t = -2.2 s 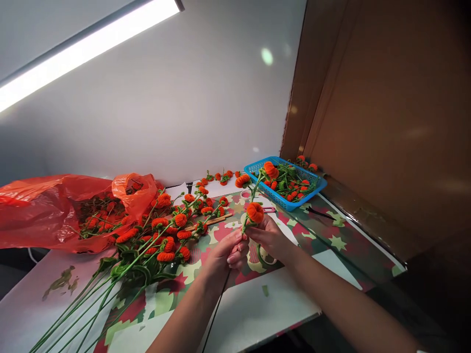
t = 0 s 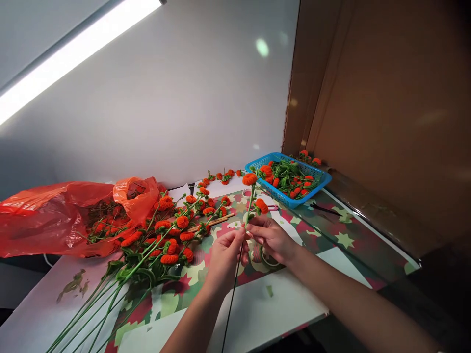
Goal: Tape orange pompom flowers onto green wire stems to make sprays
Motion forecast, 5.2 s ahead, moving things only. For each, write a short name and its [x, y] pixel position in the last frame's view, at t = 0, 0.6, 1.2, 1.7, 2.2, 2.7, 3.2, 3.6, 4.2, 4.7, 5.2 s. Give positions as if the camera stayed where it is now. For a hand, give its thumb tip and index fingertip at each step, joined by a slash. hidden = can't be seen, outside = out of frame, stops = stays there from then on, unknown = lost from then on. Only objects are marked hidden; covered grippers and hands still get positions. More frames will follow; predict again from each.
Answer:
green wire stem with orange pompom flowers: [245, 227] [246, 231] [244, 230] [249, 233] [244, 232] [241, 234] [251, 238] [250, 235] [255, 234] [250, 233] [250, 231]
roll of green floral tape: [270, 255] [263, 262] [269, 259] [270, 258] [269, 262] [268, 262] [269, 272] [271, 255] [268, 260] [266, 257] [266, 255]
left hand: [248, 231]/[248, 242] [247, 232]/[249, 240] [245, 231]/[248, 241] [255, 236]/[255, 241] [236, 231]/[235, 228] [236, 232]/[241, 229] [204, 221]/[205, 213] [253, 238]/[249, 242] [260, 244]/[264, 245] [253, 239]/[259, 243] [257, 240]/[257, 246]
right hand: [246, 225]/[248, 231] [247, 227]/[248, 237] [248, 222]/[248, 232] [247, 224]/[253, 231] [245, 231]/[245, 239] [242, 238]/[243, 246] [253, 240]/[257, 248] [246, 223]/[251, 231] [253, 226]/[258, 230] [252, 224]/[251, 228] [247, 229]/[252, 232]

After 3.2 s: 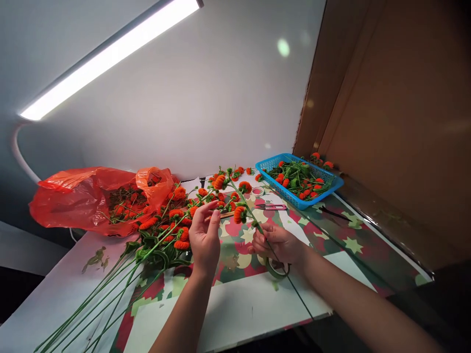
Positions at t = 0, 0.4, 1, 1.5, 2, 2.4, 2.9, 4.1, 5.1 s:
green wire stem with orange pompom flowers: [261, 231] [259, 229] [265, 229] [260, 227] [260, 226] [266, 219] [274, 212] [268, 219] [260, 223]
roll of green floral tape: [278, 265] [279, 251] [277, 254] [274, 251] [274, 250] [274, 248] [280, 231] [278, 234] [269, 253]
orange pompom flower: hidden hidden hidden hidden hidden hidden hidden [256, 209] [237, 213]
left hand: [218, 212]/[218, 205] [263, 233]/[258, 236] [270, 239]/[273, 241] [263, 233]/[268, 238] [266, 234]/[266, 240] [267, 225]/[270, 233] [238, 187]/[235, 184] [262, 220]/[263, 217] [258, 213]/[261, 214]
right hand: [264, 234]/[266, 242] [256, 218]/[260, 226] [264, 221]/[268, 226] [262, 220]/[261, 223] [258, 223]/[262, 227] [267, 216]/[267, 221] [274, 204]/[275, 211] [265, 208]/[268, 214] [261, 222]/[258, 220]

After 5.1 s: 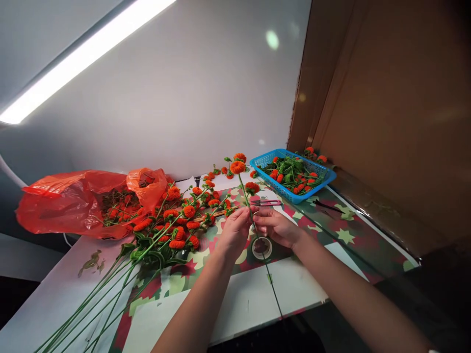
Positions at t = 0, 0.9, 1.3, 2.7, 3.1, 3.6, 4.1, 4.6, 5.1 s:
roll of green floral tape: [262, 248] [267, 238] [267, 237] [266, 237] [263, 239] stops
orange pompom flower: [230, 211] [230, 209] [249, 202] [248, 198] [253, 196] [258, 198] [264, 198] [256, 198] [251, 192]
left hand: [251, 210]/[254, 210] [234, 206]/[239, 215] [259, 215]/[260, 220] [256, 219]/[258, 217] [257, 219]/[256, 219] [259, 220]/[260, 228] [260, 219]/[260, 225] [259, 220]/[262, 229] [254, 217]/[254, 222]
right hand: [254, 219]/[251, 217] [254, 214]/[259, 216] [255, 212]/[258, 216] [253, 213]/[251, 216] [256, 215]/[253, 217] [256, 214]/[255, 217] [256, 213]/[259, 215] [258, 217]/[261, 223] [255, 210]/[253, 217]

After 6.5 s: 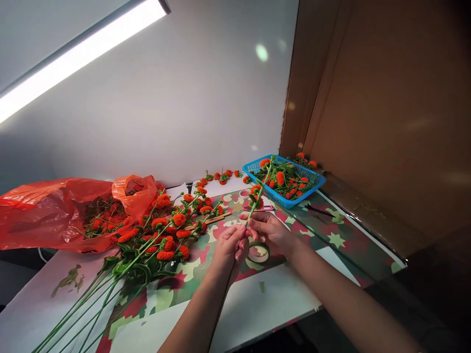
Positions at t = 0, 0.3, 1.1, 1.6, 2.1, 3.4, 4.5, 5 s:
roll of green floral tape: [258, 254] [264, 258] [255, 252] [256, 251] [258, 249] [251, 265] [260, 242] [260, 244]
orange pompom flower: [256, 201] [260, 202] [248, 196] [254, 201] [254, 201] [230, 219] [255, 201] [242, 197]
left hand: [247, 227]/[249, 237] [251, 229]/[254, 239] [246, 225]/[248, 235] [247, 229]/[247, 236] [246, 227]/[247, 220] [237, 226]/[230, 218] [252, 226]/[252, 231] [251, 228]/[252, 235]
right hand: [249, 220]/[243, 225] [248, 221]/[246, 231] [247, 222]/[246, 229] [246, 223]/[241, 230] [249, 223]/[254, 233] [252, 235]/[254, 242] [246, 218]/[246, 227] [246, 221]/[250, 230]

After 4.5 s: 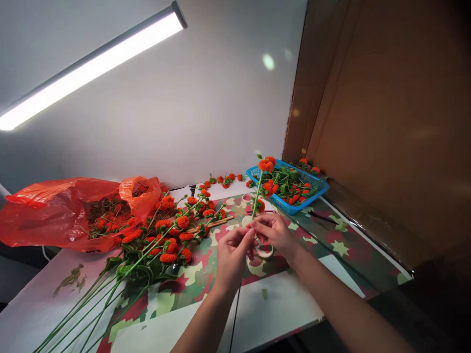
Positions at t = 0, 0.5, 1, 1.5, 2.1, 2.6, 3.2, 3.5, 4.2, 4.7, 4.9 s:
green wire stem with orange pompom flowers: [251, 226] [252, 227] [250, 230] [246, 229] [248, 228] [253, 228] [261, 215] [262, 214] [250, 225] stops
roll of green floral tape: [264, 247] [264, 249] [259, 258] [260, 251] [265, 259] [266, 253] [268, 246] [268, 241] [264, 242] stops
orange pompom flower: [260, 206] [246, 202] [251, 203] [243, 201] [261, 205] [261, 199] hidden hidden hidden hidden hidden
left hand: [256, 230]/[256, 236] [255, 233]/[256, 240] [250, 231]/[251, 240] [248, 230]/[249, 239] [249, 232]/[250, 240] [257, 232]/[256, 239] [236, 195]/[236, 197] [233, 172]/[228, 169] [252, 230]/[252, 226] [253, 232]/[254, 234] [252, 232]/[255, 234]
right hand: [250, 222]/[250, 231] [250, 225]/[254, 235] [250, 229]/[240, 227] [249, 227]/[247, 228] [250, 227]/[248, 231] [251, 223]/[256, 231] [255, 216]/[259, 227] [255, 218]/[259, 227] [249, 220]/[253, 226] [246, 219]/[247, 230] [246, 220]/[247, 230]

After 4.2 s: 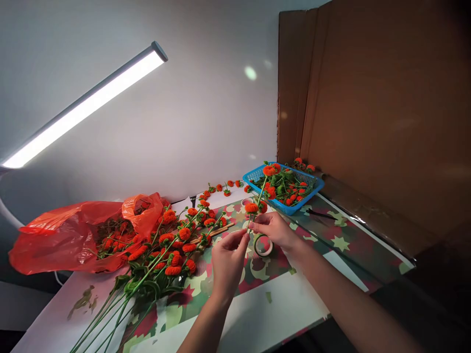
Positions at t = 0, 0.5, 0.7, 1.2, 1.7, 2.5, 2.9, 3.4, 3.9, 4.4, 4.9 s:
roll of green floral tape: [263, 245] [261, 246] [260, 246] [256, 257] [254, 253] [254, 259] [252, 250] [262, 259] [256, 258] stops
orange pompom flower: [252, 208] [245, 208] [245, 208] [252, 214] [259, 208] [248, 205] [244, 206] [261, 212] [245, 206] stops
left hand: [251, 235]/[251, 230] [252, 237]/[253, 238] [251, 237]/[254, 238] [245, 238]/[243, 245] [245, 238]/[247, 247] [243, 239]/[246, 245] [249, 239]/[250, 246] [253, 245]/[253, 255] [248, 239]/[252, 250] [245, 239]/[248, 249] [240, 238]/[244, 247]
right hand: [247, 225]/[252, 230] [243, 225]/[247, 235] [243, 226]/[246, 235] [246, 236]/[241, 236] [243, 233]/[244, 237] [246, 231]/[246, 237] [244, 231]/[248, 237] [245, 236]/[251, 244] [245, 235]/[248, 246] [244, 236]/[246, 246] [247, 235]/[245, 232]

